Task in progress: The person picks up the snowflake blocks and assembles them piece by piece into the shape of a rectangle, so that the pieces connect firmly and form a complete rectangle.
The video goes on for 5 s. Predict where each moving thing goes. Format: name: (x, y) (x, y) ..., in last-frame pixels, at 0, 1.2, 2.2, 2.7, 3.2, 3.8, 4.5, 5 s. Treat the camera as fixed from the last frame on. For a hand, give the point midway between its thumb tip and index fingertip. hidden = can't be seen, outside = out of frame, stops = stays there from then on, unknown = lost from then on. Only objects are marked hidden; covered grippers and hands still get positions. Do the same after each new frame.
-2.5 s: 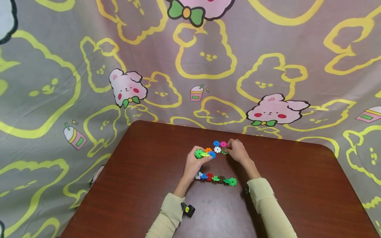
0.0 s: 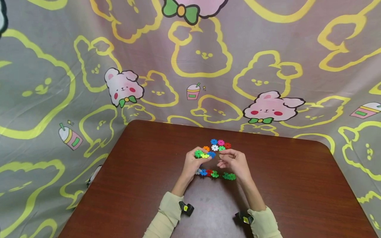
green snowflake block: (221, 149) (221, 149) (219, 156) (219, 157) (221, 152) (220, 154) stops

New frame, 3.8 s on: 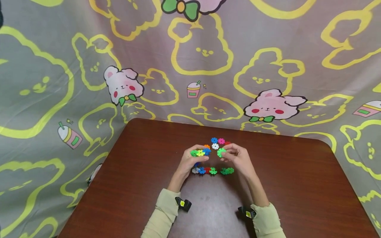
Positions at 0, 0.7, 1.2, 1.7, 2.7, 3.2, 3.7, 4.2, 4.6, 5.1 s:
green snowflake block: (221, 153) (220, 155) (218, 154) (217, 153) (215, 155) (215, 153) (212, 151) stops
right hand: (221, 152) (218, 152) (218, 153) (217, 153) (217, 155) (222, 148) (229, 143) (228, 144) (228, 144) (225, 146)

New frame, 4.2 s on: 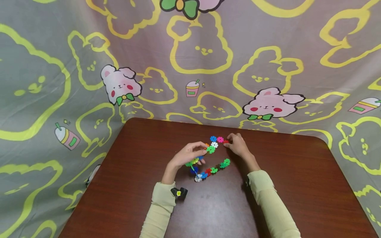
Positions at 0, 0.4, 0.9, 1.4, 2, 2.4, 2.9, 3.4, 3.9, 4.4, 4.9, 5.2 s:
red snowflake block: (226, 141) (226, 144) (223, 147) (218, 148) (219, 150) (219, 149) (219, 148) (218, 150) (218, 152) (216, 147) (211, 146) (209, 146)
right hand: (227, 143) (227, 143) (224, 145) (219, 144) (219, 145) (220, 145) (220, 145) (219, 146) (217, 148) (224, 141) (221, 140) (225, 139)

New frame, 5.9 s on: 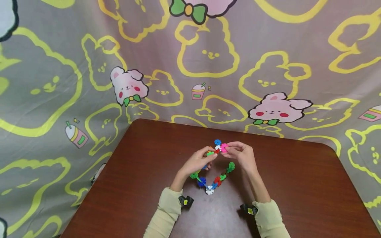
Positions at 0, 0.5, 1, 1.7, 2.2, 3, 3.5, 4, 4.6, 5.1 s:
green snowflake block: (210, 154) (211, 154) (212, 157) (208, 163) (205, 161) (207, 162) (207, 163) (204, 163) (202, 162) (202, 161)
red snowflake block: (217, 152) (218, 152) (217, 153) (210, 157) (207, 155) (209, 157) hidden hidden hidden hidden
pink snowflake block: (224, 148) (222, 148) (220, 150) (212, 150) (209, 149) (212, 151) (212, 152) (210, 152) (203, 148) (203, 148)
white snowflake block: (218, 147) (218, 147) (218, 148) (219, 148) (221, 150) (220, 154) (218, 155) (215, 155) (211, 152) (210, 150)
left hand: (217, 155) (217, 155) (218, 157) (213, 155) (209, 152) (211, 152) (211, 153) (209, 153) stops
right hand: (227, 146) (225, 146) (223, 148) (220, 148) (223, 148) (221, 151) (219, 153) (219, 150) (211, 151) (218, 151)

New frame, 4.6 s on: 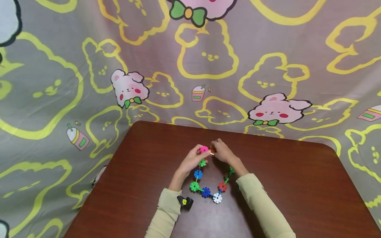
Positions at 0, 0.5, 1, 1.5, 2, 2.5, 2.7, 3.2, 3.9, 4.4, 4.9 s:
orange snowflake block: (213, 148) (217, 153) (218, 154) (217, 156) (213, 154) stops
blue snowflake block: (218, 143) (218, 143) (218, 143) (218, 143) (218, 143) (219, 146) (222, 148) (223, 157) stops
right hand: (211, 152) (219, 152) (220, 154) (218, 155) (221, 144) (220, 147) (223, 148) (223, 156) (221, 157) (224, 156) (231, 167)

